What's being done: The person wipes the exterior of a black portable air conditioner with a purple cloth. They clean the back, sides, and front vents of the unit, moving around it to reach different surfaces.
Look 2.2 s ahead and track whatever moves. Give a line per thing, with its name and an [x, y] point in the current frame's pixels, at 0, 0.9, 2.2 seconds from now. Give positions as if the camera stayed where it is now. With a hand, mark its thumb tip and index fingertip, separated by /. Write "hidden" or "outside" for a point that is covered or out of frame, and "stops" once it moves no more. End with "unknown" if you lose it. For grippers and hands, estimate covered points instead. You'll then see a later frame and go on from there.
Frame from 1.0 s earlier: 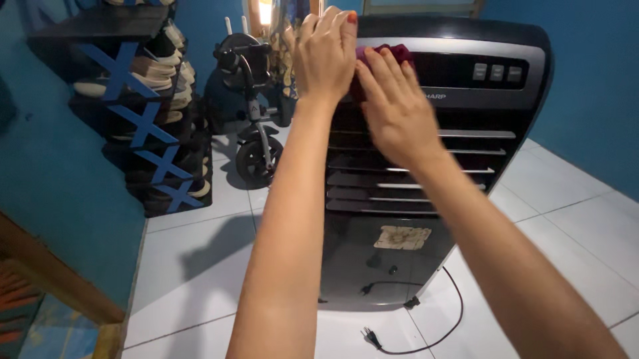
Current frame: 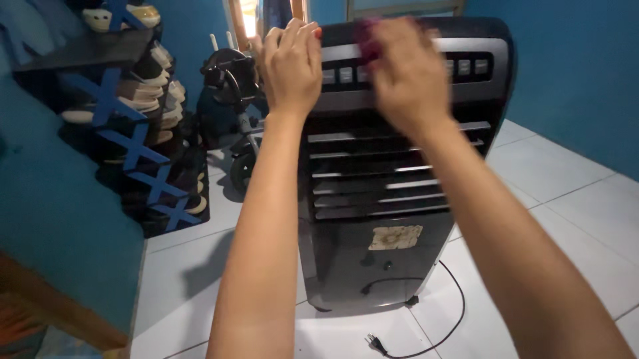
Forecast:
purple cloth: [384, 45] [347, 53] [462, 27]
right hand: [380, 65]/[379, 33] [326, 89]/[320, 45] [447, 39]/[450, 18]

